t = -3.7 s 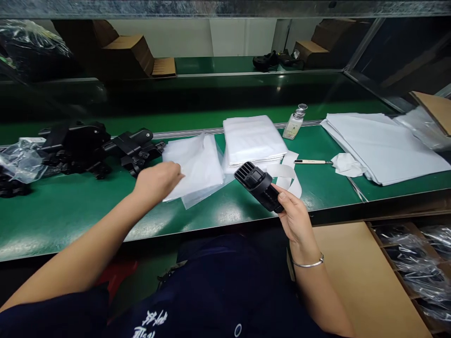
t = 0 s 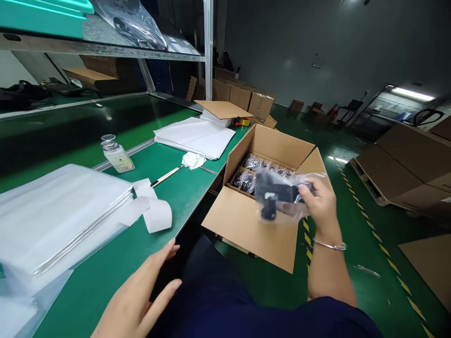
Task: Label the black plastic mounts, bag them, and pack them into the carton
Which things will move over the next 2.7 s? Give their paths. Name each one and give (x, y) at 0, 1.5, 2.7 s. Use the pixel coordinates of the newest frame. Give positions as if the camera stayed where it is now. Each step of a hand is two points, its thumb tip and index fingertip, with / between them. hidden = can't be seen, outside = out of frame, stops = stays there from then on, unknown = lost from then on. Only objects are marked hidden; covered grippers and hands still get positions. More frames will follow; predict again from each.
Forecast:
black plastic mount: (276, 194) (278, 182) hidden
clear plastic bag: (283, 195) (281, 182) hidden
white label backing strip: (149, 207) (149, 214) (76, 281)
left hand: (175, 277)/(176, 241) (156, 229)/(152, 238) outside/(38, 317)
right hand: (292, 186)/(291, 184) (266, 182)/(269, 177) (44, 327)/(74, 287)

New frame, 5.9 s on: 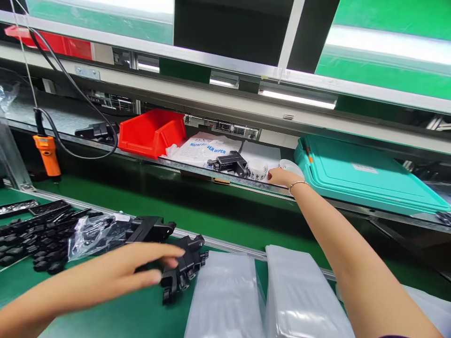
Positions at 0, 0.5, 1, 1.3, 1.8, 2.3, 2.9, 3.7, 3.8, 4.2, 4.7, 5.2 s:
short barcode label strip: hidden (261, 158) (260, 247) (282, 316) outside outside outside outside outside outside outside outside
left hand: (161, 274)/(180, 255) (252, 169)/(260, 163) (267, 246)/(270, 249) (290, 305)/(285, 313) (318, 302)/(311, 308) outside outside outside outside outside outside outside
right hand: (268, 183)/(268, 182) (276, 163)/(276, 166) (268, 278)/(266, 283) outside/(291, 327) outside outside outside outside outside outside outside outside

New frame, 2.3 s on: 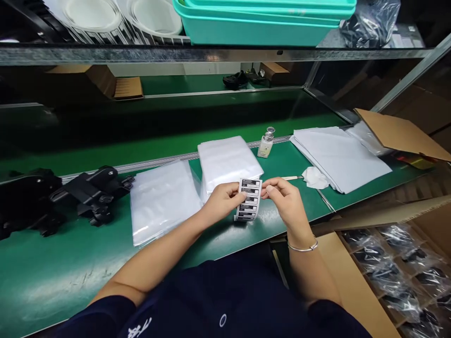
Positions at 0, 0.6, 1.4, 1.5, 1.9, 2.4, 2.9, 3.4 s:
short barcode label strip: (249, 199) (247, 200) (240, 197) (242, 199) (237, 196) (234, 200) (235, 201) (240, 197)
left hand: (249, 195)/(247, 199) (246, 195)/(245, 196) (238, 194)/(237, 197) (241, 201)/(242, 200) (236, 198)/(240, 194) (233, 197)/(232, 198) (235, 202)/(232, 202) (238, 211)/(235, 214)
right hand: (263, 185)/(261, 187) (259, 186)/(258, 191) (247, 201)/(249, 205) (248, 198)/(251, 203) (243, 204)/(247, 209) (240, 204)/(243, 209) (242, 203)/(244, 209) (246, 200)/(247, 205)

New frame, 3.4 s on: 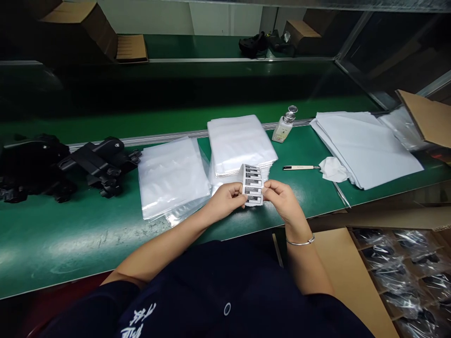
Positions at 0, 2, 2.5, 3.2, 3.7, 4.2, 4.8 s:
short barcode label strip: (253, 186) hidden hidden (301, 184) stops
long rolled barcode label strip: hidden outside outside (221, 169) (217, 195) (236, 179) (243, 175)
left hand: (250, 201)/(246, 203) outside outside (223, 153)/(219, 165) (216, 192)/(218, 186) (224, 213)/(230, 215) (226, 209)/(231, 214)

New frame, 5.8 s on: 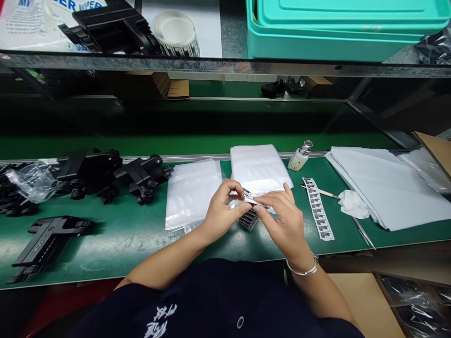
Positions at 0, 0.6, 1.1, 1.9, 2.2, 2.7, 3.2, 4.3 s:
long rolled barcode label strip: (249, 211) (256, 209) (283, 199) (284, 194) (282, 192) (279, 193) (261, 210) (270, 196)
left hand: (253, 202)/(246, 195) (253, 186)/(259, 194) (271, 218)/(273, 216) (264, 225)/(258, 219) (259, 220)/(260, 197) (256, 219)/(258, 208) (251, 195)/(253, 195) (263, 203)/(255, 202)
right hand: (256, 206)/(252, 202) (265, 197)/(264, 208) (318, 150)/(314, 166) (329, 139)/(326, 158) (325, 144)/(322, 160) (320, 148)/(316, 165) unknown

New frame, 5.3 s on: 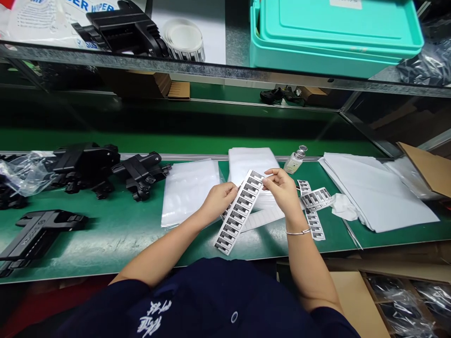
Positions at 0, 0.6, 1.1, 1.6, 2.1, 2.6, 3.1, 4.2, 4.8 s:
long rolled barcode label strip: (243, 208) (233, 208) (232, 212) (234, 217) (234, 218) (230, 216) (229, 218) (263, 193) (253, 214)
left hand: (237, 189)/(235, 199) (224, 186)/(224, 196) (223, 187)/(222, 193) (225, 191)/(224, 195) (225, 192)/(225, 195) (233, 194)/(238, 196) (234, 197)/(236, 200) (229, 194)/(242, 186) (254, 207)/(255, 214)
right hand: (263, 178)/(265, 174) (251, 188)/(249, 189) (245, 197)/(244, 194) (242, 200)/(239, 201) (240, 200)/(236, 198) (242, 198)/(238, 195) (240, 199)/(239, 200) (326, 167)/(327, 170) (268, 204)/(263, 199)

